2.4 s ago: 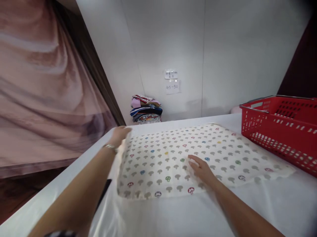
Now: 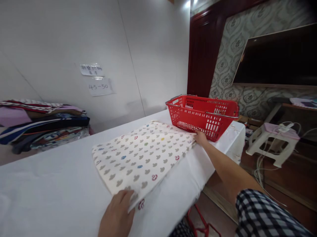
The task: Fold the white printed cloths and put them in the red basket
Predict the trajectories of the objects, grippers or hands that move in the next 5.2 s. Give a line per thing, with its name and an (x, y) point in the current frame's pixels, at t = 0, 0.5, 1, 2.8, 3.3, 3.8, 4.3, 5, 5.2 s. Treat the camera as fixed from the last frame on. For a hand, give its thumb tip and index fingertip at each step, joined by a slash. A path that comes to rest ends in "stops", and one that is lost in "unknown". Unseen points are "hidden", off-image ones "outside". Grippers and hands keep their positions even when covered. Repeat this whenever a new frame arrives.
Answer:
white mushroom-print cloth: (145, 153) (144, 154) (143, 157) (123, 140) (87, 118) (93, 159) (67, 108) (103, 183) (105, 185)

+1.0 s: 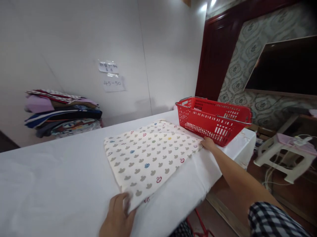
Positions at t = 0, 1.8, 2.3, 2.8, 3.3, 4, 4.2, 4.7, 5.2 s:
white mushroom-print cloth: (151, 153) (135, 134) (107, 110) (106, 149) (90, 99) (114, 171) (116, 174) (119, 174) (119, 173)
left hand: (129, 206)/(127, 197) (58, 120)/(56, 121) unknown

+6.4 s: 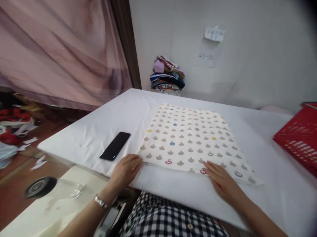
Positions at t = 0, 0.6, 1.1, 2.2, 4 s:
white mushroom-print cloth: (191, 137) (185, 135) (184, 138) (189, 135) (186, 134)
left hand: (141, 163)/(144, 161) (155, 151)/(158, 142) (191, 122)/(189, 117) stops
right hand: (212, 179)/(202, 169) (218, 167)/(215, 155) (221, 119)/(221, 117) (208, 124)/(204, 120) (211, 119)/(209, 118)

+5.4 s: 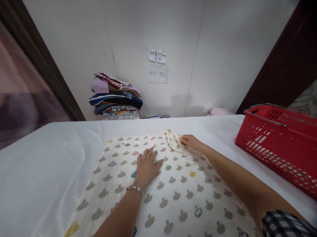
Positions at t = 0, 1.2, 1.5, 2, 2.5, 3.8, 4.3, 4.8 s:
right hand: (182, 138)/(183, 142) (190, 132)/(190, 130) (190, 133)/(189, 132) (182, 137)/(180, 138) (189, 133)/(187, 132) (186, 132)/(187, 132) (188, 132)/(188, 130) (180, 151)/(178, 146)

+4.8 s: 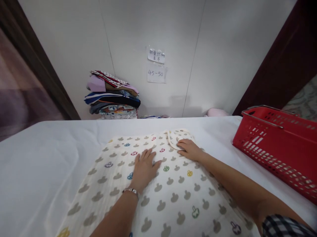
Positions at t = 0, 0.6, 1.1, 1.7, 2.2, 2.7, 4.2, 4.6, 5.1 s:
left hand: (159, 161)/(156, 154) (158, 161)/(156, 154) (158, 161)/(156, 153) (159, 161)/(156, 154) (160, 162)/(157, 155) (137, 139)/(135, 143) (120, 145)/(115, 139) (117, 158)/(121, 151) outside
right hand: (179, 152)/(176, 147) (189, 133)/(188, 130) (188, 132)/(188, 130) (184, 132)/(184, 127) (179, 137)/(179, 132) (178, 141)/(178, 135) (179, 135)/(179, 131) (192, 158)/(190, 150) (247, 220)/(236, 198)

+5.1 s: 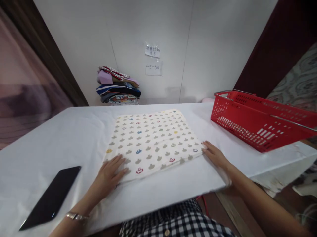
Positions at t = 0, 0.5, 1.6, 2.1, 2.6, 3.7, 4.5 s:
left hand: (125, 169)/(126, 159) (137, 180)/(139, 170) (107, 189)/(113, 182) unknown
right hand: (204, 149)/(202, 143) (199, 154)/(194, 149) (205, 155)/(200, 152) (202, 145)/(204, 146) (199, 139)/(201, 144) (205, 147)/(205, 143) (186, 145)/(185, 137)

